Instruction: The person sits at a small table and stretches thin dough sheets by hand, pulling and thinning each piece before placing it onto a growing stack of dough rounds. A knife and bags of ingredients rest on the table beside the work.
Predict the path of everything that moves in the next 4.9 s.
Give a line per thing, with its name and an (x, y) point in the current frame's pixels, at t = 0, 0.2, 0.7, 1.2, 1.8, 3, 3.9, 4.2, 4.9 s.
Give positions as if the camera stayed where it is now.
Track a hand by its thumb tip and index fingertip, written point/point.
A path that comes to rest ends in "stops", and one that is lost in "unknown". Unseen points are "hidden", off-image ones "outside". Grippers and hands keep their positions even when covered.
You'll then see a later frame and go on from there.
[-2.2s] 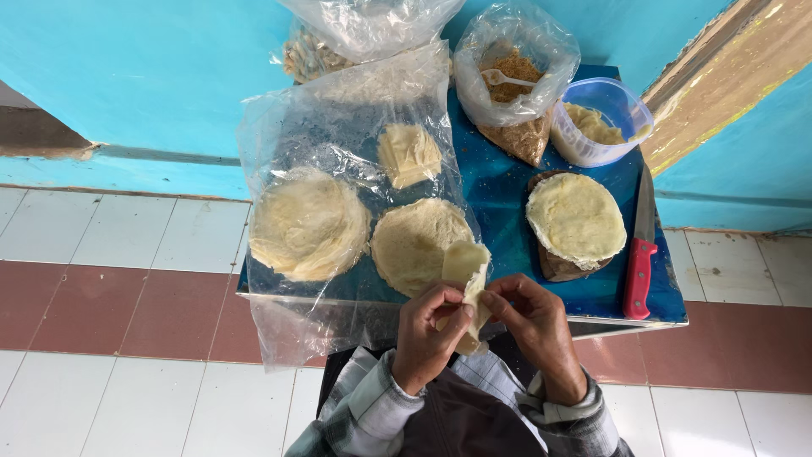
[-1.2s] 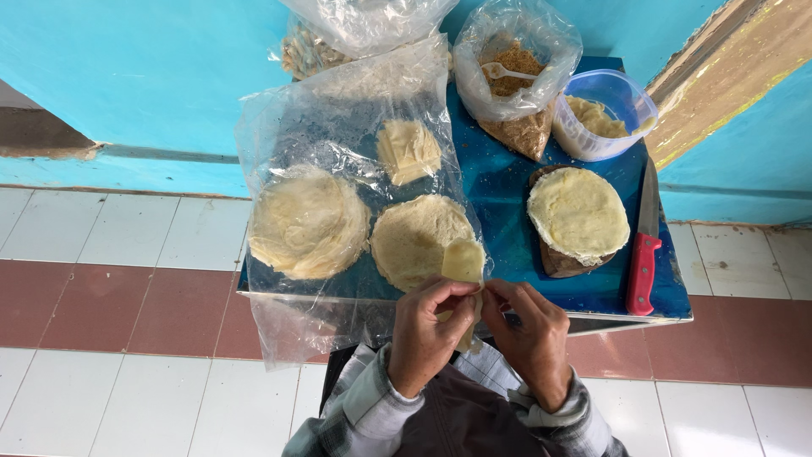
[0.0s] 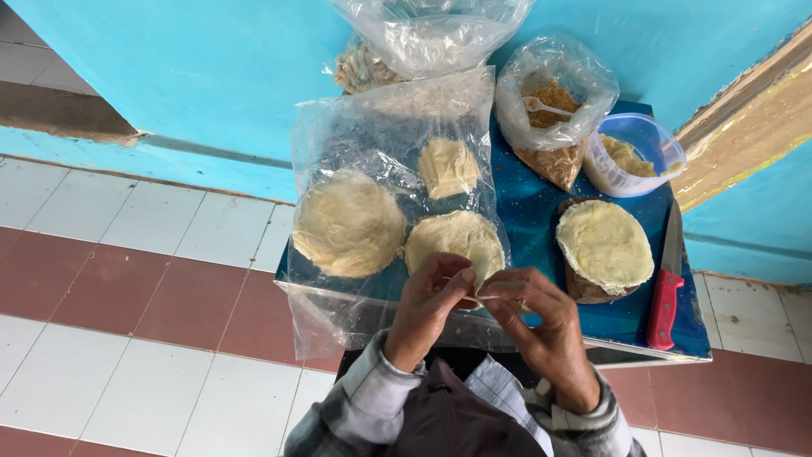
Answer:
thin dough sheet (layered): (483, 292) (479, 304) (492, 317) (496, 306) (497, 316) (500, 341) (501, 336) (502, 306) (498, 253)
left hand: (466, 274)/(470, 265) (471, 292)/(471, 282) (454, 304)/(489, 296) (502, 330)/(485, 298) (491, 316)/(492, 309) (504, 324)/(497, 320) (487, 316)/(481, 316) (521, 383)/(519, 355) (510, 289)/(499, 288)
right hand: (492, 308)/(487, 297) (486, 326)/(484, 310) (493, 316)/(502, 303) (512, 322)/(507, 316) (514, 321)/(510, 314) (529, 341)/(521, 330) (525, 317)/(528, 307) (527, 319)/(540, 307) (501, 334)/(535, 297)

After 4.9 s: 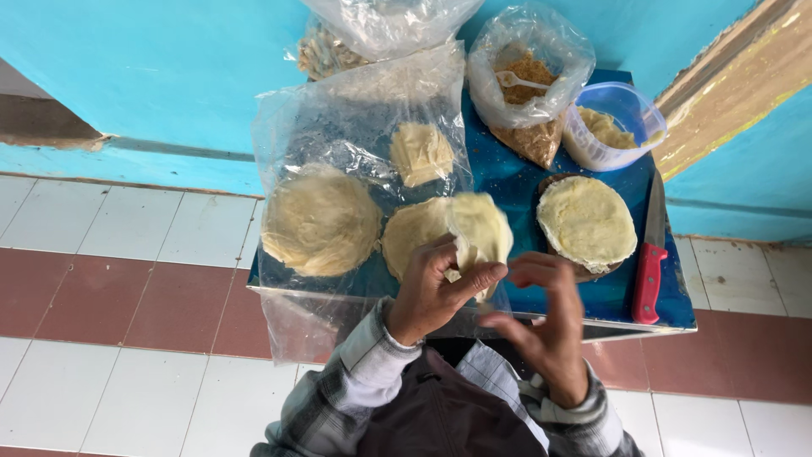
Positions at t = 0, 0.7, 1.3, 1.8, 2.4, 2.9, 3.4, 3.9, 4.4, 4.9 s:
thin dough sheet (layered): (480, 239) (465, 274) (469, 274) (466, 280) (465, 289) (459, 280) (456, 276) (453, 275) (453, 283) (453, 287)
left hand: (493, 275)/(482, 275) (451, 287)/(444, 288) (465, 299)/(452, 278) (452, 294)/(453, 288) (445, 304)/(452, 293) (444, 280)/(443, 274) (458, 312)/(453, 300) (451, 313)/(452, 309) (443, 321)/(445, 304) (447, 315)/(446, 299)
right hand: (488, 321)/(520, 281) (464, 305)/(469, 293) (476, 313)/(473, 291) (488, 303)/(487, 283) (468, 299)/(468, 285) (457, 327)/(473, 311) (466, 311)/(469, 307) (461, 322)/(467, 310) (467, 315)/(461, 312) (490, 295)/(476, 299)

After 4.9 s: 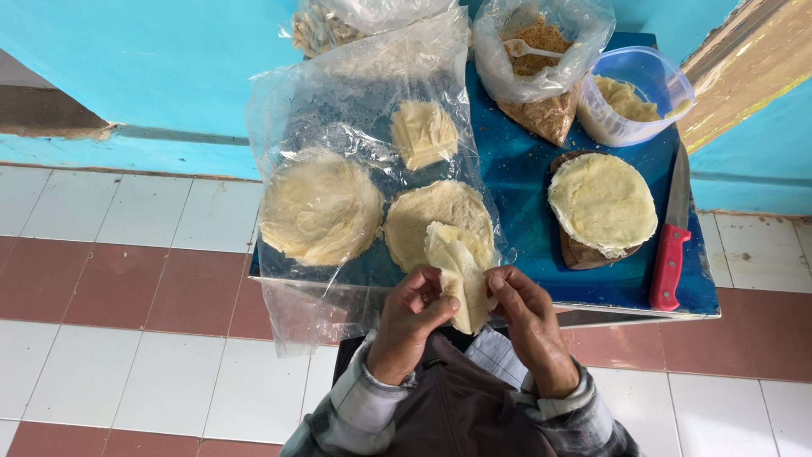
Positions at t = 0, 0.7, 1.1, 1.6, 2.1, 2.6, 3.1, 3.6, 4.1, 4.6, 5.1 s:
thin dough sheet (layered): (461, 273) (477, 284) (470, 283) (471, 303) (455, 275) (466, 288) (420, 291) (456, 280) (442, 278) (425, 270) (423, 268)
thin round dough sheet: hidden hidden hidden hidden hidden hidden (508, 290) (534, 274) (516, 291) (509, 300) (569, 284)
left hand: (454, 302)/(453, 285) (469, 283)/(467, 271) (454, 283)/(451, 271) (471, 286)/(467, 275) (446, 258)/(442, 233) (478, 312)/(458, 260) (398, 307)/(409, 249) (436, 261)/(439, 223) (448, 262)/(454, 256) (415, 255)/(417, 246) (435, 255)/(440, 252)
right hand: (499, 280)/(485, 284) (498, 260)/(493, 252) (506, 265)/(495, 250) (482, 275)/(493, 265) (490, 295)/(483, 279) (487, 273)/(489, 265) (524, 263)/(540, 251) (552, 252)/(553, 242) (532, 260)/(526, 248) (520, 279)/(525, 272) (591, 262)/(575, 262)

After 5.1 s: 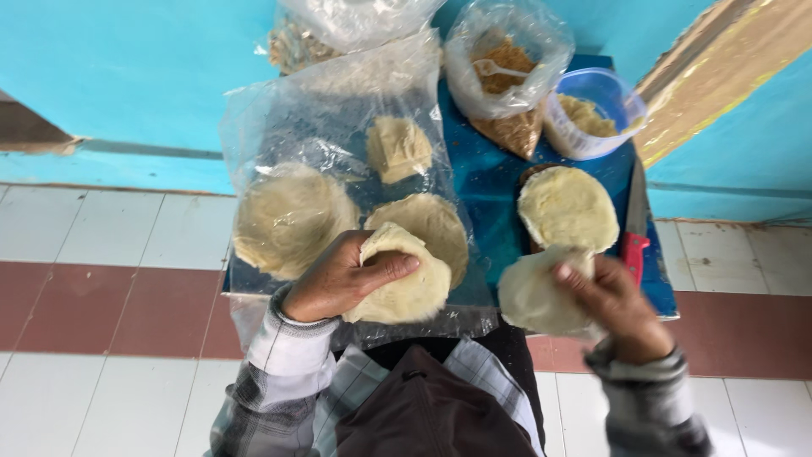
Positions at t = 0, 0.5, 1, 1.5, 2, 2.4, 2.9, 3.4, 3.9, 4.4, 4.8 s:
thin dough sheet (layered): (401, 279) (410, 252) (409, 266) (392, 229) (392, 229) (392, 229) (392, 229) (392, 229) (407, 253) (439, 262) (442, 262)
thin round dough sheet: (543, 292) (568, 194) (556, 201) (584, 213) (566, 210) (565, 213) (565, 215) (571, 211) stops
left hand: (413, 267)/(418, 264) (418, 243)/(422, 241) (423, 237)/(381, 220) (583, 193)/(582, 184) (525, 231)/(529, 234) (525, 246)/(527, 242) (525, 244)/(524, 245) (522, 244)/(538, 234) (385, 276)/(371, 253) (432, 263)/(432, 256) (418, 241)/(420, 226)
right hand: (563, 270)/(548, 271) (545, 210)/(564, 194) (561, 226)/(559, 217) (617, 203)/(617, 187) (578, 259)/(570, 243) (589, 279)/(570, 252) (576, 276)/(569, 256) (581, 284)/(570, 259) (430, 303)/(420, 279) (476, 248)/(461, 242) (477, 242)/(466, 237)

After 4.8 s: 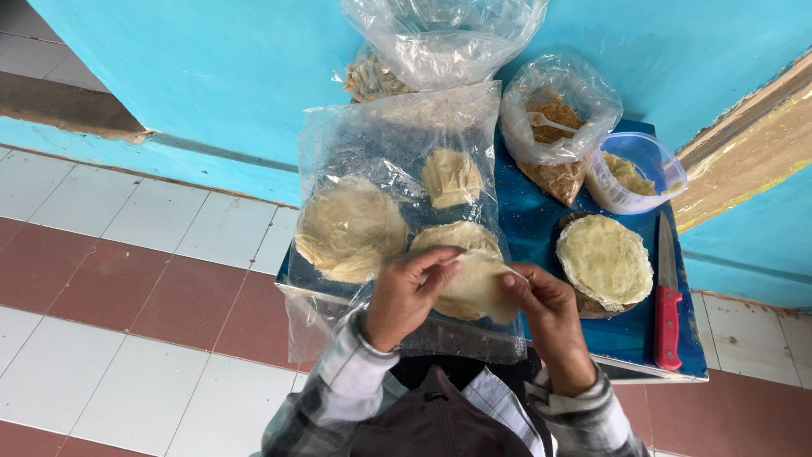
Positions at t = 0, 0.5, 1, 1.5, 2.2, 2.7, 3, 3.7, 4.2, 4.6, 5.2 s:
thin dough sheet (layered): (475, 287) (461, 294) (468, 298) (480, 302) (485, 312) (491, 314) (499, 328) (495, 322) (497, 339) (501, 341) (500, 350)
left hand: (456, 264)/(459, 251) (433, 284)/(458, 291) (474, 311)/(486, 307) (475, 320)/(481, 329) (494, 346)/(488, 343) (500, 352)/(496, 349) (495, 343)/(486, 328) (489, 340)/(487, 331) (492, 322)/(487, 317) (488, 332)/(484, 326) (489, 325)/(487, 328)
right hand: (507, 276)/(497, 269) (490, 325)/(482, 303) (492, 323)/(501, 300) (482, 334)/(495, 313) (509, 336)/(506, 331) (507, 342)/(505, 331) (507, 343)/(512, 335) (503, 329)/(508, 324) (521, 333)/(530, 329) (496, 339)/(509, 335) (523, 336)/(545, 342)

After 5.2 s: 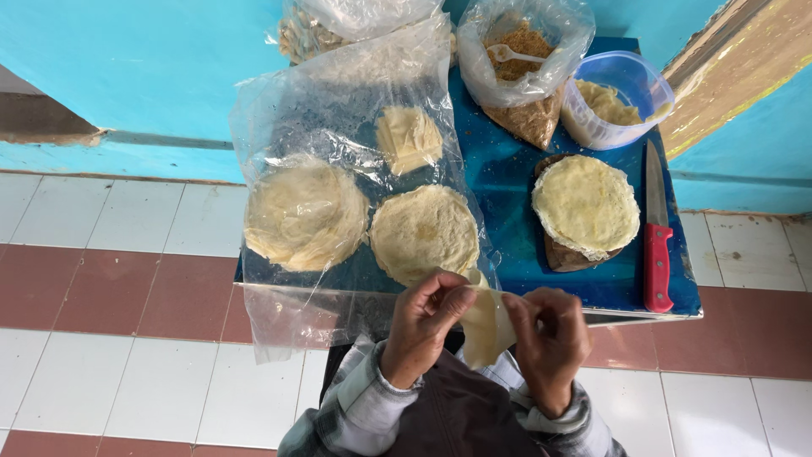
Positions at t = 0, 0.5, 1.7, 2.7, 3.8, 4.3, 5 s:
thin dough sheet (layered): (483, 317) (480, 313) (480, 304) (469, 316) (466, 307) (477, 331) (458, 319)
left hand: (473, 291)/(472, 294) (468, 301)/(471, 296) (482, 310)/(479, 297) (465, 306)/(460, 301) (446, 290)/(451, 280) (466, 324)/(461, 269) (449, 309)/(441, 256)
right hand: (510, 296)/(533, 300) (488, 305)/(503, 299) (479, 331)/(496, 299) (499, 302)/(501, 295) (494, 320)/(493, 280) (495, 308)/(496, 288) (469, 314)/(466, 303)

